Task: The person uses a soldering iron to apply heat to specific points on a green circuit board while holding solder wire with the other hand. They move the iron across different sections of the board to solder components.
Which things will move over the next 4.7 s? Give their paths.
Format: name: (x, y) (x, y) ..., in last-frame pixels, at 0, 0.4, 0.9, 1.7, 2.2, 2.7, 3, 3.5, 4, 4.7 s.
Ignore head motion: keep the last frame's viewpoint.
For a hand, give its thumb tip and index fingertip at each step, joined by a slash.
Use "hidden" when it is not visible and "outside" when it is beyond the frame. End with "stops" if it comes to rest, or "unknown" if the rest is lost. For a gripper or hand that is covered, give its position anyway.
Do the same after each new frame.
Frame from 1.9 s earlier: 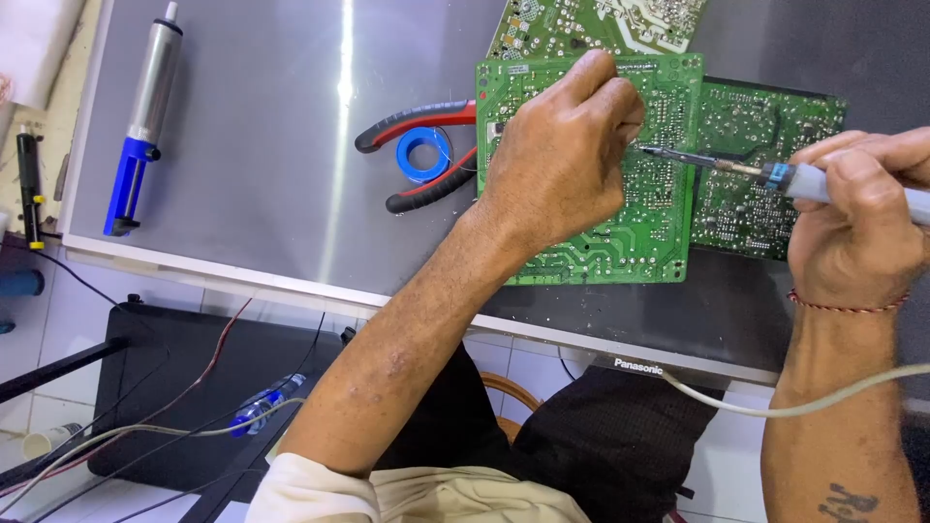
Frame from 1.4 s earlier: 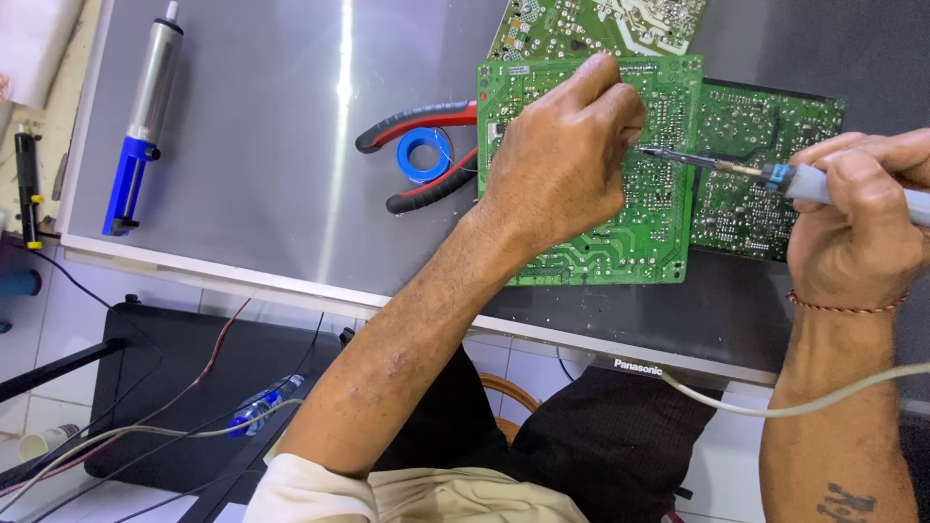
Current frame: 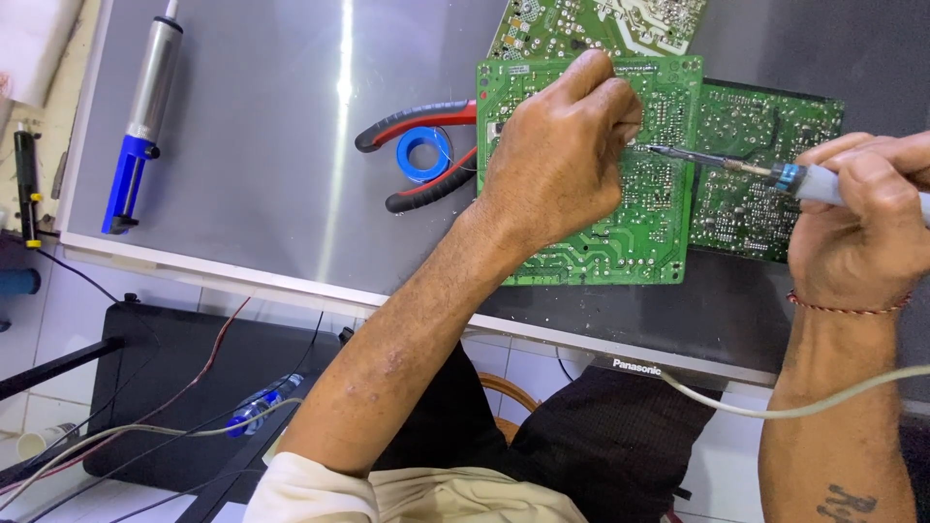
soldering iron with grey handle: (815, 183) (801, 185) (799, 183) (800, 186) (798, 185) (797, 187) (790, 201) (781, 206) (779, 207) (829, 194)
right hand: (855, 173)/(846, 181) (841, 167)/(842, 187) (837, 162)/(834, 187) (836, 173)/(837, 192) (836, 170)/(830, 188) (835, 175)/(829, 191) (828, 191)/(827, 207) (818, 197)/(826, 220) (819, 194)/(827, 217) (870, 185)/(855, 210)

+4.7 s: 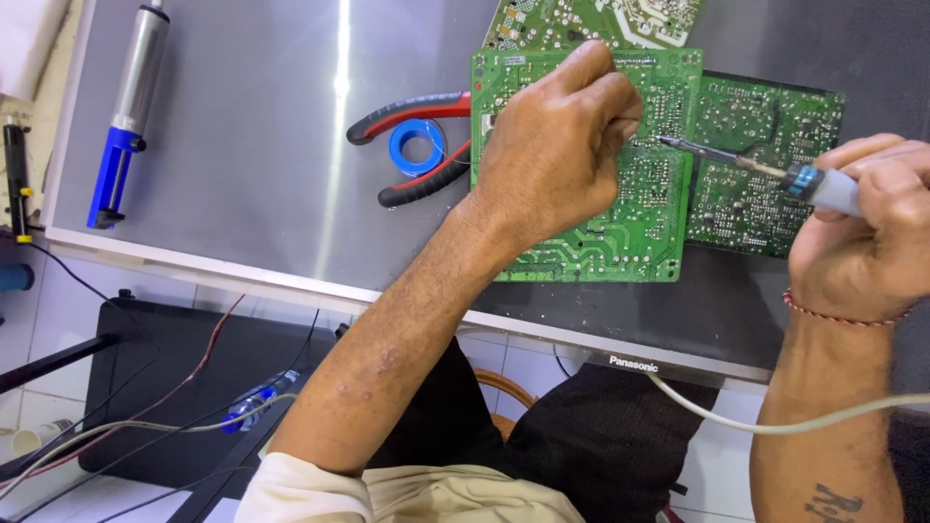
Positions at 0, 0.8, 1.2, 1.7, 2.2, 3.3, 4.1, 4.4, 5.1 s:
soldering iron with grey handle: (830, 189) (776, 206) (776, 208) (780, 209) (909, 163) (917, 149) (903, 131) outside (855, 111)
thin solder wire: (634, 138) (627, 141) (627, 140) (623, 138) (631, 121) (677, 22) (669, 6) (676, 13) (666, 67)
left hand: (596, 126)/(618, 131) (599, 127)/(616, 128) (597, 129)/(619, 127) (603, 114)/(618, 116) (623, 92)/(624, 99) (659, 19)/(625, 52) outside/(644, 11) (663, 4)/(653, 21) (648, 56)/(646, 65)
right hand: (872, 179)/(856, 205) (818, 191)/(824, 216) (811, 195)/(817, 219) (821, 199)/(825, 219) (915, 179)/(893, 199) outside (904, 148)/(926, 111) outside (922, 55)/(884, 114)

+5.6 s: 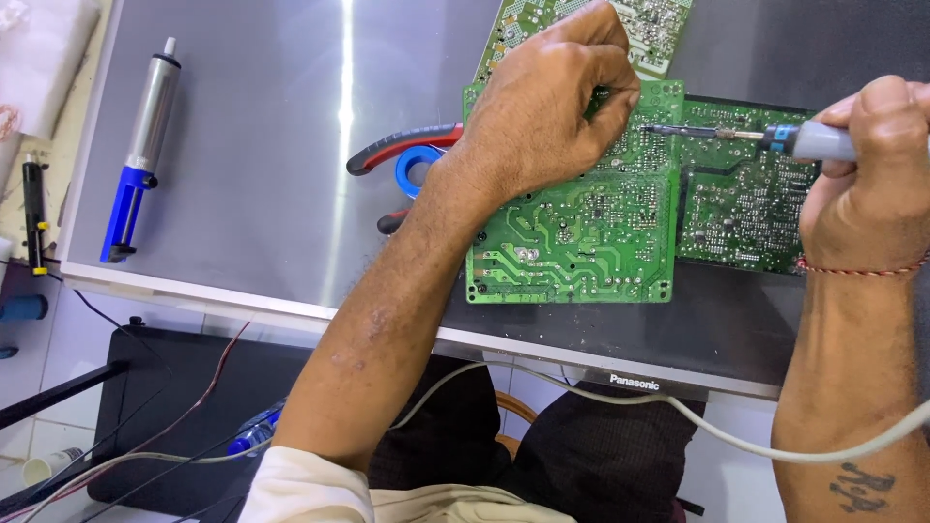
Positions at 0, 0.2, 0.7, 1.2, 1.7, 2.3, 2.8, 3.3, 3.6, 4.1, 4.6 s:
left hand: (628, 92)/(623, 100) (628, 93)/(623, 101) (620, 97)/(622, 105) (619, 97)/(620, 104) (618, 97)/(614, 108) (618, 106)/(618, 115) stops
right hand: (875, 95)/(837, 140) (871, 92)/(845, 129) (865, 101)/(829, 145) (874, 100)/(834, 142) (885, 111)/(857, 156) (865, 106)/(832, 146) (865, 106)/(827, 144) (869, 101)/(832, 147) (867, 106)/(828, 148) (866, 101)/(828, 145) (866, 110)/(828, 150)

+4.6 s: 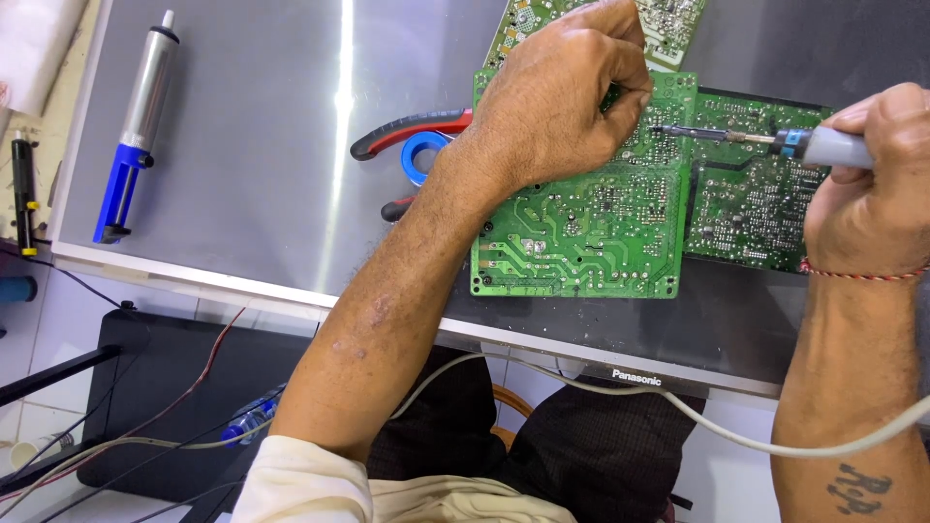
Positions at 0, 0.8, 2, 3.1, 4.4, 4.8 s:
right hand: (883, 108)/(841, 148) (889, 103)/(842, 134) (891, 102)/(843, 134) (901, 109)/(918, 135) (889, 107)/(911, 131) (900, 110)/(914, 143)

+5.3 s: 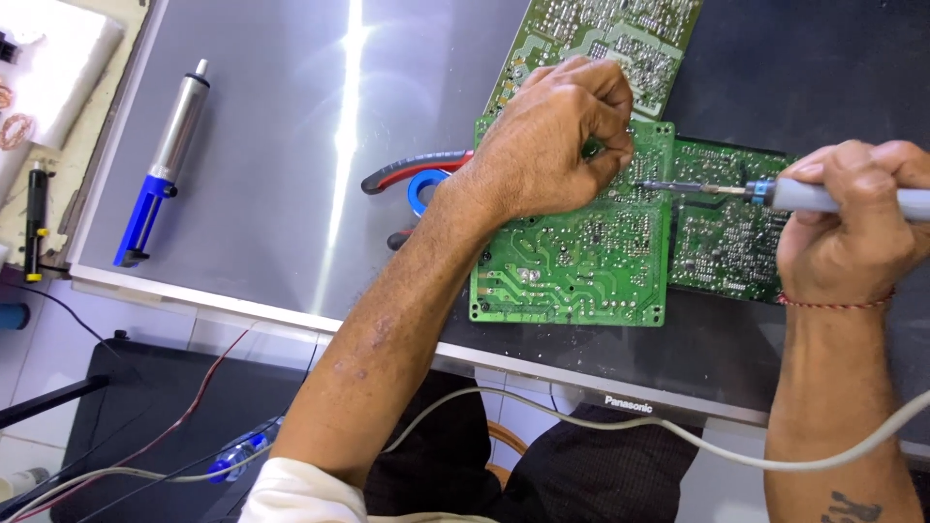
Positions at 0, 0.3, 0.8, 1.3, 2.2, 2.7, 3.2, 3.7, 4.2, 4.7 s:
left hand: (615, 156)/(615, 168) (608, 153)/(621, 162) (612, 152)/(619, 165) (612, 159)/(631, 155) (620, 159)/(633, 153) (614, 156)/(622, 164) stops
right hand: (842, 162)/(858, 178) (837, 158)/(846, 193) (843, 156)/(857, 179) (836, 158)/(844, 183) (835, 152)/(835, 191) (836, 154)/(824, 197) (836, 153)/(822, 194) (836, 151)/(825, 193) (840, 153)/(827, 195) (840, 153)/(819, 186)

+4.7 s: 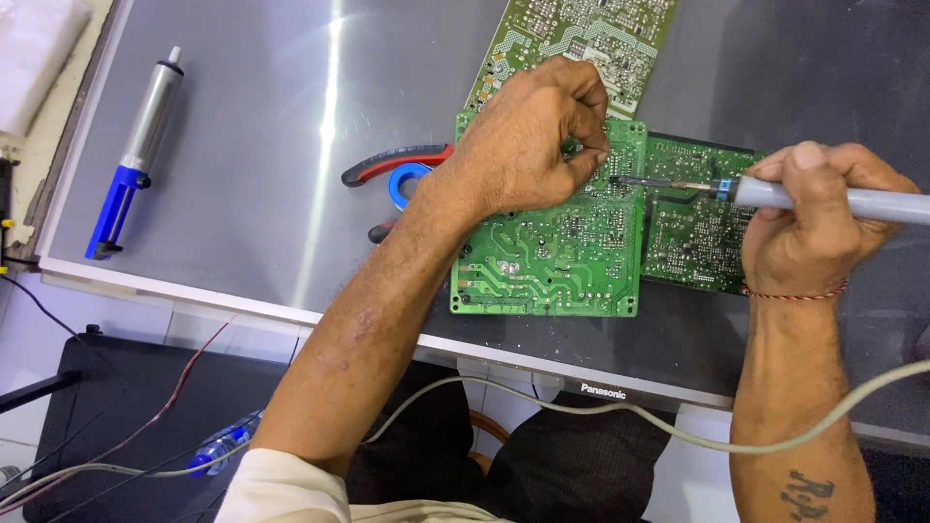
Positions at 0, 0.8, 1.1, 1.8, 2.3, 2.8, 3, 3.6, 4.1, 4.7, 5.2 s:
soldering iron with grey handle: (753, 192) (756, 192) (754, 192) (761, 191) (786, 184) (790, 180) (779, 180) (751, 188) (741, 188) stops
thin solder wire: (607, 164) (608, 165) (607, 165) (607, 156) (575, 27) (579, 40) (594, 45) (592, 147) (594, 157) stops
left hand: (593, 152)/(600, 155) (597, 155)/(602, 159) (598, 158)/(599, 160) (593, 145)/(600, 150) (556, 26)/(554, 59) (544, 46)/(552, 65) (568, 44)/(571, 61) (553, 141)/(558, 158) (563, 145)/(570, 161) (559, 149)/(564, 164) (561, 151)/(564, 167)
right hand: (800, 152)/(781, 183) (803, 151)/(791, 191) (800, 154)/(789, 190) (807, 152)/(789, 186) (833, 144)/(822, 185) (843, 143)/(832, 184) (826, 145)/(820, 188) (797, 148)/(795, 195) (785, 149)/(780, 191) (782, 155)/(784, 193) (784, 152)/(778, 183)

